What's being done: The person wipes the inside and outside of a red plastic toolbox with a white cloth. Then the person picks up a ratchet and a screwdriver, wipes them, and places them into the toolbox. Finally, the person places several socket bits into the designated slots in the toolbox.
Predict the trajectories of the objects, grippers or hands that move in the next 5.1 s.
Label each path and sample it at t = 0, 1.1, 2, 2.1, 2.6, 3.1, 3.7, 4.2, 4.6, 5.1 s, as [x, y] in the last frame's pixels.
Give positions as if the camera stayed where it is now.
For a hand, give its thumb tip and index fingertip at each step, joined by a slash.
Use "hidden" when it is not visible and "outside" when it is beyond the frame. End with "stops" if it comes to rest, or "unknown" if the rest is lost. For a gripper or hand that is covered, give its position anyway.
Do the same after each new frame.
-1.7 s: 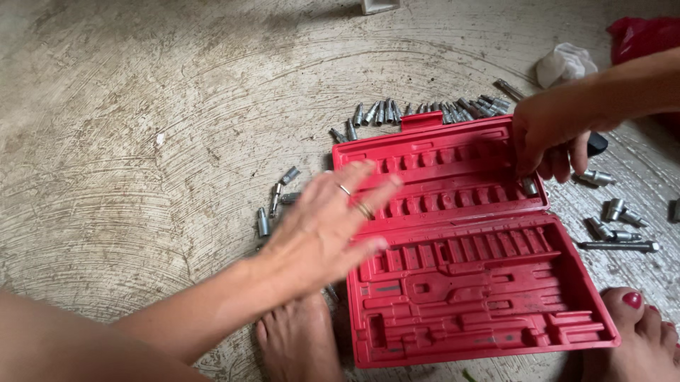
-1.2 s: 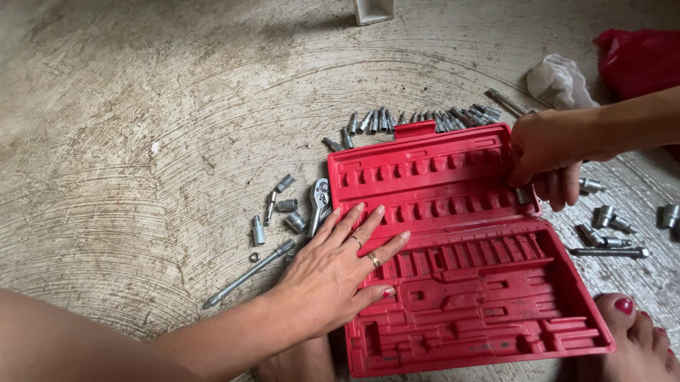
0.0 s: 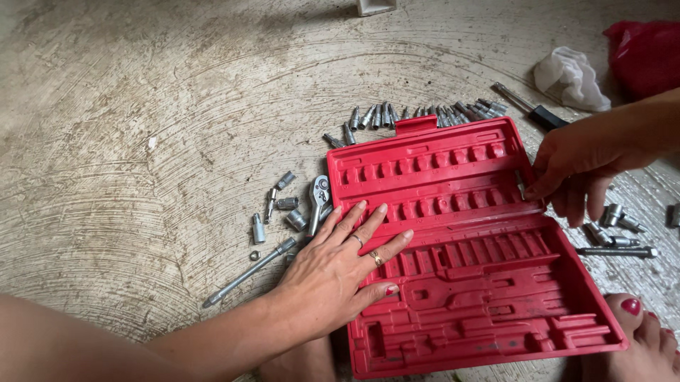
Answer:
silver socket bit: [492, 106] [496, 107] [503, 185] stops
right hand: [581, 328]/[619, 298] [592, 330]/[598, 299] [586, 332]/[617, 311] [586, 328]/[618, 309] [586, 331]/[610, 300] [581, 335]/[600, 294] [584, 334]/[613, 308] [586, 335]/[600, 306] [588, 331]/[598, 299] [591, 330]/[595, 292]

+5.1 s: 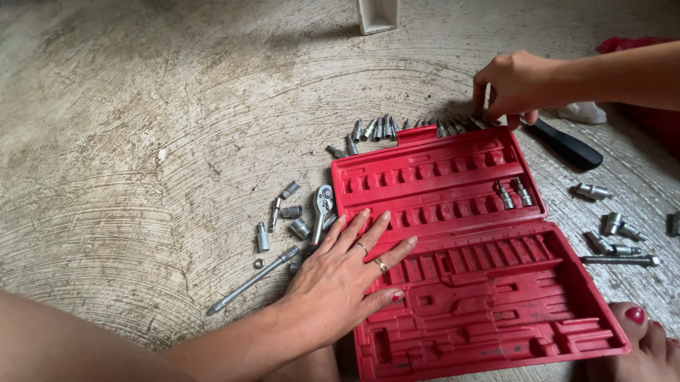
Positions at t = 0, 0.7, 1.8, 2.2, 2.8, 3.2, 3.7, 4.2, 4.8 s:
silver socket bit: hidden hidden [483, 120] [465, 100] [494, 199] [487, 202] stops
right hand: [595, 339]/[598, 301] [596, 335]/[601, 304] [595, 337]/[600, 306] [593, 336]/[600, 303] [516, 250]/[523, 241] [488, 203]/[507, 203] [492, 205]/[511, 202] [493, 208]/[513, 203] [598, 334]/[618, 320]

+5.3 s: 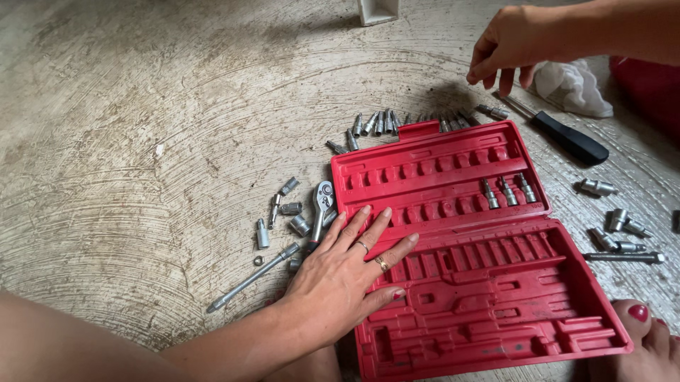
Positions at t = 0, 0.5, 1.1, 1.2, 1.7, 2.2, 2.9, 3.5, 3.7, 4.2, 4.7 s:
silver socket bit: [492, 111] [492, 111] [493, 108] [482, 90] [470, 194] [472, 201] stops
dark gray socket bit: [469, 118] [469, 118] [469, 118] [469, 118] [469, 118] [469, 118] [469, 118] [469, 118] [467, 119] [474, 116] [445, 147]
right hand: [597, 333]/[606, 307] [596, 330]/[605, 308] [597, 328]/[608, 314] [573, 302]/[581, 287] [460, 184]/[465, 181] [466, 195]/[476, 185] [469, 205]/[491, 197] [462, 112]/[472, 109] [466, 109]/[457, 102] [477, 110]/[474, 102] [440, 124]/[446, 126]

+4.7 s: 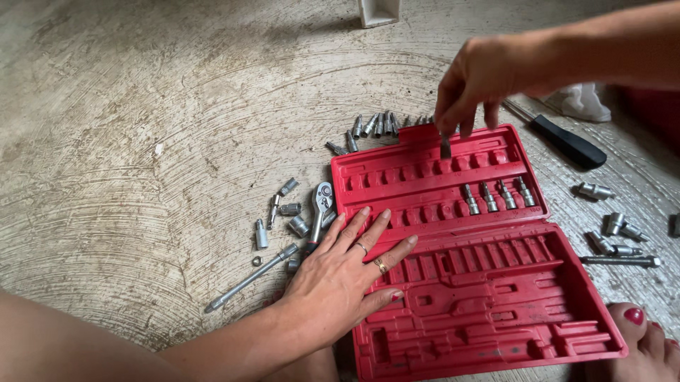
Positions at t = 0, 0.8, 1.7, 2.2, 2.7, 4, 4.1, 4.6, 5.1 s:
dark gray socket bit: [445, 145] [456, 206] [453, 205] [452, 203] [451, 200] [456, 211] stops
silver socket bit: hidden hidden [459, 125] [459, 125] [459, 125] [461, 123] [462, 123] [466, 118] [435, 189]
right hand: [440, 124]/[445, 126] [449, 196]/[449, 188] [455, 204]/[476, 197] [456, 212]/[480, 209] [460, 216]/[476, 210] [468, 116]/[453, 111] [471, 116]/[457, 112] [465, 100]/[469, 102] [426, 170]/[431, 171]

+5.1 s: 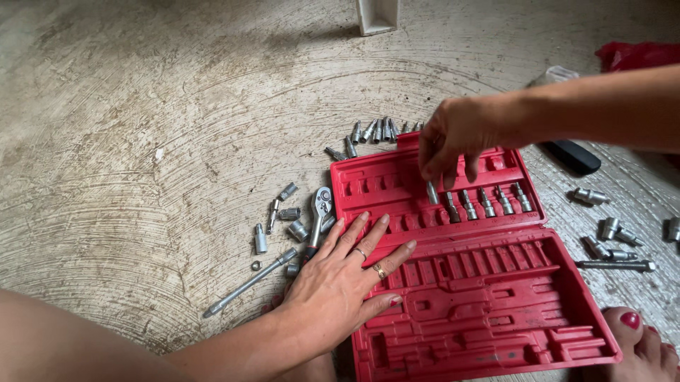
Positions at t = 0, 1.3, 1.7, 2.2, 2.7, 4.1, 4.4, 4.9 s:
silver socket bit: [431, 191] [436, 217] stops
silver socket bit: [448, 129] [448, 129] [448, 129] [448, 129] [448, 129] [450, 130] [444, 119] [420, 211]
right hand: [422, 173]/[428, 174] [432, 208]/[454, 201] [433, 220]/[457, 219] [434, 221]/[470, 217] [434, 223]/[472, 220] [456, 122]/[452, 116] [448, 101]/[449, 102] [410, 196]/[414, 195]

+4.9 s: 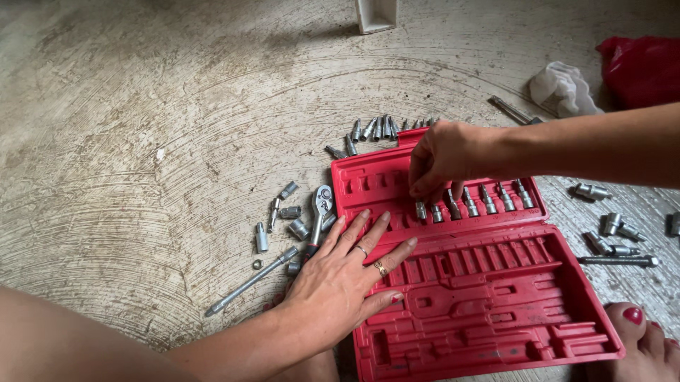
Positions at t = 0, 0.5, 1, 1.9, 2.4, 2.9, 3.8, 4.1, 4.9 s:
silver socket bit: [440, 129] [440, 129] [440, 129] [440, 129] [440, 129] [445, 129] [446, 125] [437, 105] [405, 218]
left hand: [398, 301]/[413, 240] [397, 301]/[412, 240] [395, 302]/[412, 240] [398, 301]/[412, 239] [397, 302]/[414, 238] [399, 299]/[394, 223] [405, 315]/[395, 232] stops
right hand: [410, 193]/[414, 193] [415, 208]/[420, 198] [418, 220]/[444, 212] [419, 222]/[453, 221] [425, 118]/[441, 127] [449, 131]/[437, 117] [448, 126]/[453, 118] [440, 95]/[443, 94] [402, 210]/[405, 198]

